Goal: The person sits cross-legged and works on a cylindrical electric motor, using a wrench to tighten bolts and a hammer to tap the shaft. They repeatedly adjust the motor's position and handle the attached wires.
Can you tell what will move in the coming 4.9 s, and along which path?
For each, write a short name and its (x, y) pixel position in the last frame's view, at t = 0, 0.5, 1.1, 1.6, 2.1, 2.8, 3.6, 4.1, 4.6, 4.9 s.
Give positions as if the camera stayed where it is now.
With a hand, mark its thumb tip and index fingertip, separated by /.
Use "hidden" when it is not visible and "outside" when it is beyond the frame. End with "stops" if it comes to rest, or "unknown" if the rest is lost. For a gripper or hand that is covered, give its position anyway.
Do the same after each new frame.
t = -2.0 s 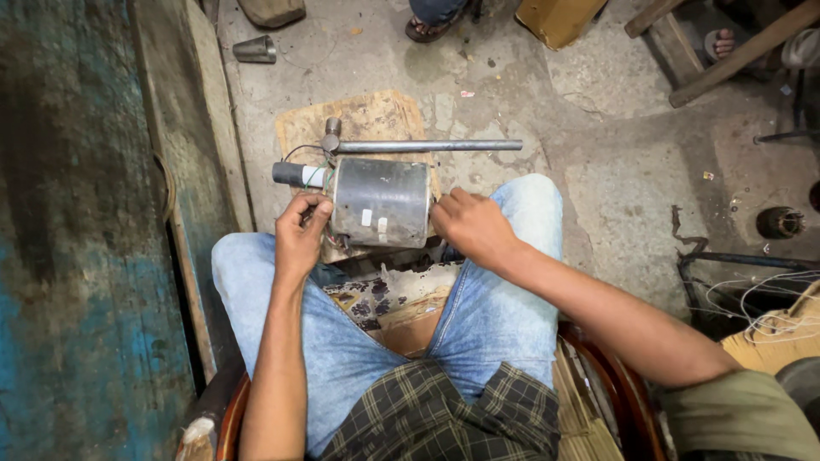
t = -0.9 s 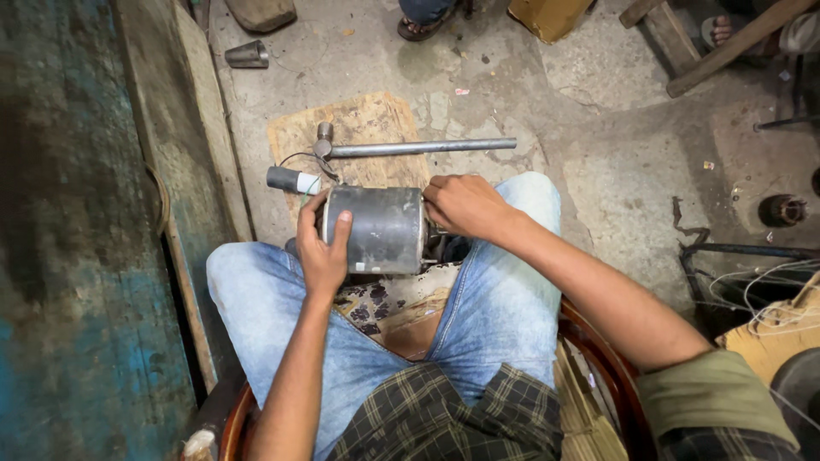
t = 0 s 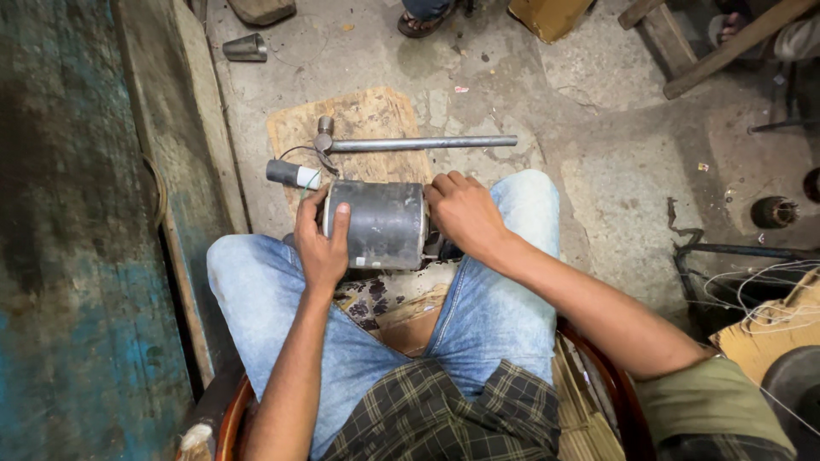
right hand: (437, 208)/(434, 198) (443, 211)/(435, 194) (436, 214)/(431, 196) (441, 210)/(437, 191) (440, 214)/(436, 194) (432, 195)/(435, 188) (432, 197)/(439, 186) (434, 186)/(435, 185) (442, 124)/(405, 128) (435, 171)/(428, 182)

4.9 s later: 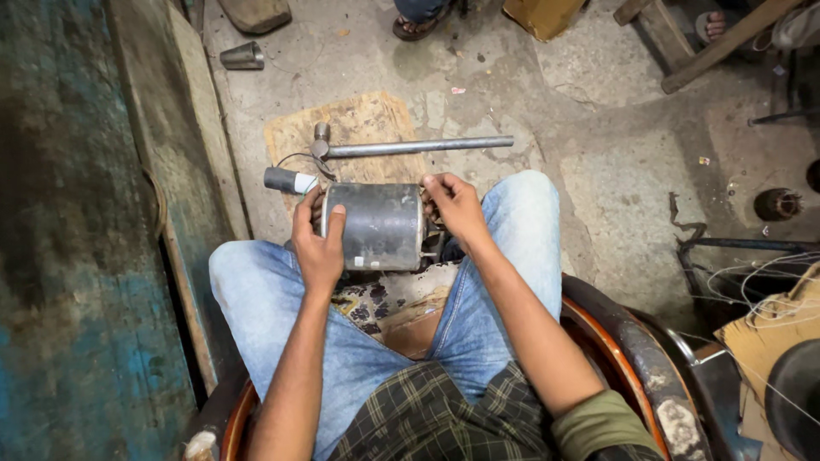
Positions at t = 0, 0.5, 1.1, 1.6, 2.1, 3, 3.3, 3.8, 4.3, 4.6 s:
long thin metal bolt: hidden hidden hidden hidden hidden (291, 188) (307, 185) (307, 190) (315, 192) (318, 191)
left hand: (340, 209)/(321, 189) (339, 211)/(327, 192) (339, 210)/(326, 191) (337, 210)/(324, 191) (338, 210)/(325, 191) (261, 184)/(273, 180) (288, 182)/(292, 178) (293, 189)/(294, 182) (302, 191)/(302, 183) (306, 190)/(308, 178)
right hand: (430, 176)/(423, 187) (426, 194)/(426, 194) (427, 198)/(426, 191) (427, 198)/(426, 194) (431, 195)/(432, 185) (415, 194)/(416, 185) (370, 192)/(368, 187) (377, 205)/(376, 194) (378, 203)/(378, 191) (381, 199)/(376, 188)

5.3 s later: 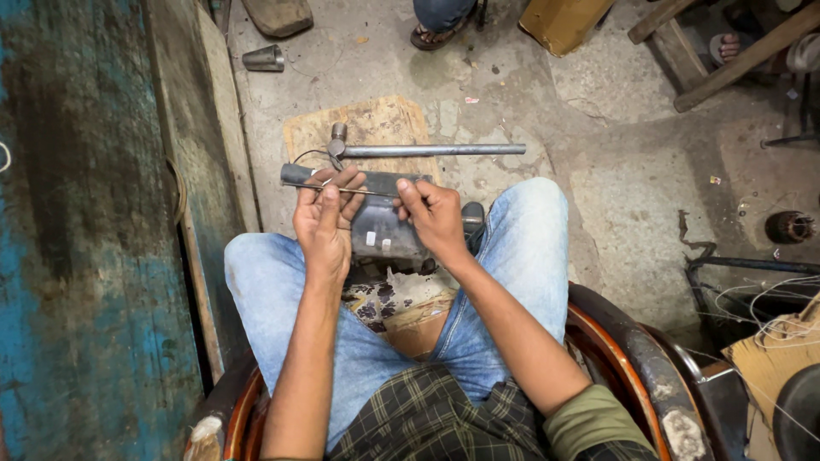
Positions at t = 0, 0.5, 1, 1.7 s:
left hand: (332, 188)/(332, 173) (329, 185)/(328, 183) (333, 188)/(335, 167) (338, 186)/(317, 152)
right hand: (401, 184)/(399, 205) (394, 203)/(390, 190) (399, 193)/(396, 211) (393, 199)/(392, 192)

